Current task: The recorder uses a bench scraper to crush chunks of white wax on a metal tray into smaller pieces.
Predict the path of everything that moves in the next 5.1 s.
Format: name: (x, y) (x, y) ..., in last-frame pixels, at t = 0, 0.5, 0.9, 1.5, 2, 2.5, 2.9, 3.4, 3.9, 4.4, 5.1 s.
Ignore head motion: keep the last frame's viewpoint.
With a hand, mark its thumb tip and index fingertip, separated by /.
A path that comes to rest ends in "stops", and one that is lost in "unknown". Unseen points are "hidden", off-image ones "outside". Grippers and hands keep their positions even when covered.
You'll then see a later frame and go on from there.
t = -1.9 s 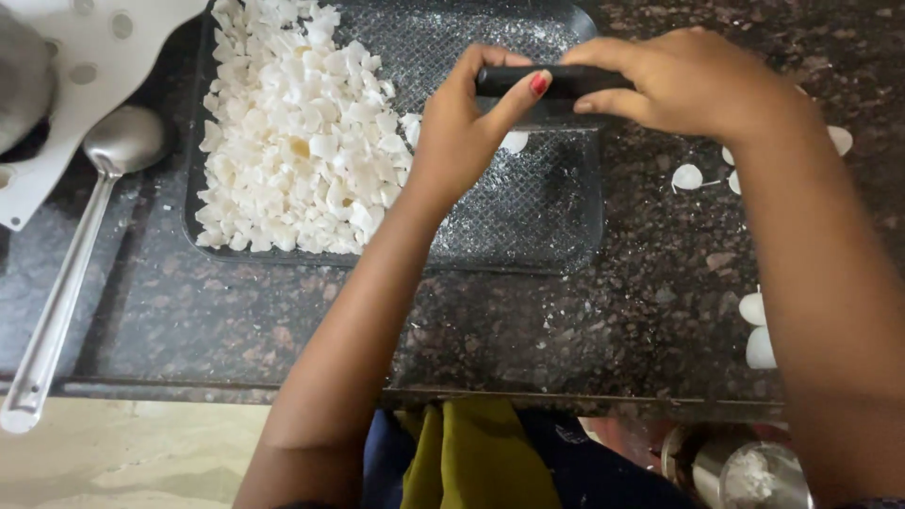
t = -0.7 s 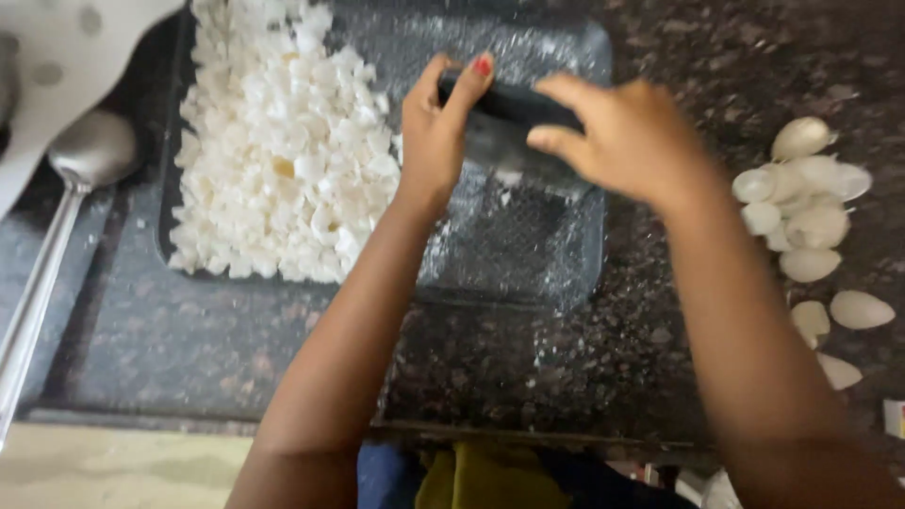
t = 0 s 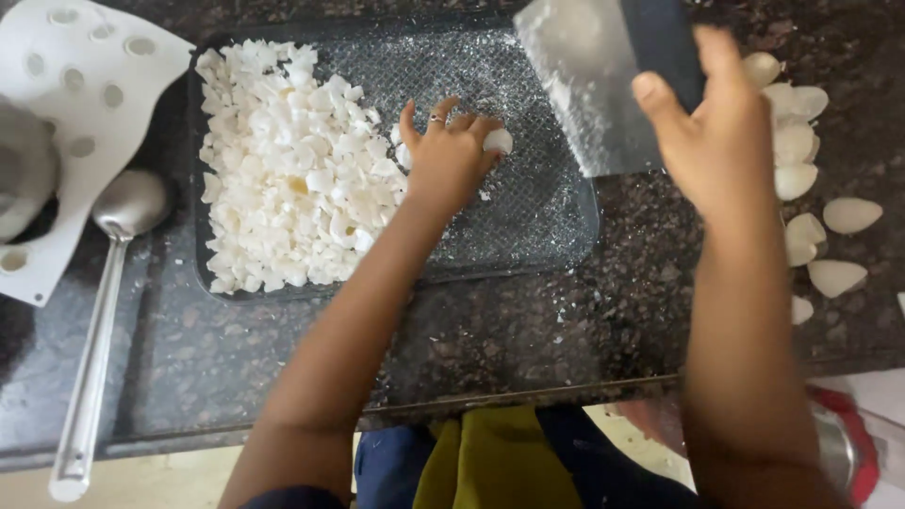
metal bench scraper with black handle: (611, 78) (547, 121) (552, 142) (537, 152) (539, 139) (530, 137) (531, 150) (578, 103) (563, 151) (559, 155) (560, 163)
white wax chunk: (496, 141) (507, 171) stops
left hand: (504, 157)/(499, 123) (475, 60)/(469, 40) (587, 52)/(570, 52) (573, 65)/(562, 69) (561, 58)/(554, 59) (560, 57)/(550, 68) (558, 61)/(540, 50) (486, 113)/(483, 92) (599, 51)/(581, 36) (596, 60)/(574, 48) (596, 74)/(560, 57)
right hand: (648, 91)/(680, 46) (568, 135)/(601, 93) (558, 143)/(596, 108) (546, 147)/(584, 115) (550, 135)/(590, 91) (543, 137)/(587, 82) (536, 148)/(576, 115) (595, 107)/(640, 55) (578, 150)/(615, 119) (570, 153)/(604, 120) (574, 168)/(604, 142)

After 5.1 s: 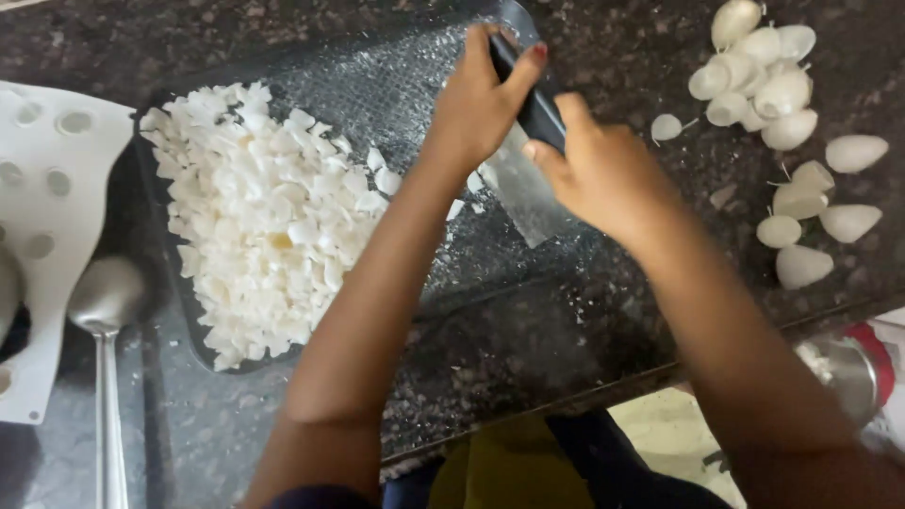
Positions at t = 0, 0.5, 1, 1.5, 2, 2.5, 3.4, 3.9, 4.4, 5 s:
metal bench scraper with black handle: (526, 153) (508, 119) (474, 143) (449, 118) (478, 121) (458, 126) (483, 120) (468, 141) (468, 131) (457, 129)
left hand: (543, 54)/(502, 41) (507, 90)/(466, 80) (461, 136)/(429, 143) (419, 96)/(393, 95) (410, 57)/(390, 30) (420, 64)/(419, 58) (441, 30)/(436, 43) (428, 50)/(428, 43) (432, 50)/(423, 49) (416, 50)/(405, 63)
right hand: (542, 156)/(566, 121) (549, 124)/(541, 68) (506, 159)/(486, 114) (474, 122)/(465, 75) (498, 123)/(507, 69) (480, 137)/(492, 88) (494, 113)/(503, 60) (485, 133)/(495, 85) (482, 134)/(494, 88) (470, 129)/(479, 84)

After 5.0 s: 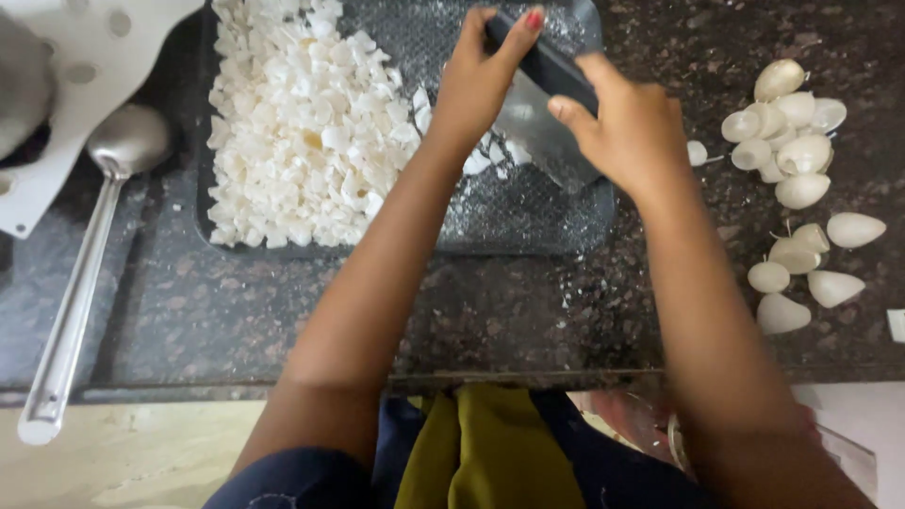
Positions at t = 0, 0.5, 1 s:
metal bench scraper with black handle: (540, 106) (582, 80) (500, 56)
left hand: (534, 19)/(512, 32) (434, 37)/(419, 9) (389, 75)/(370, 51)
right hand: (555, 107)/(576, 70) (595, 81)/(626, 43) (529, 74)/(552, 26)

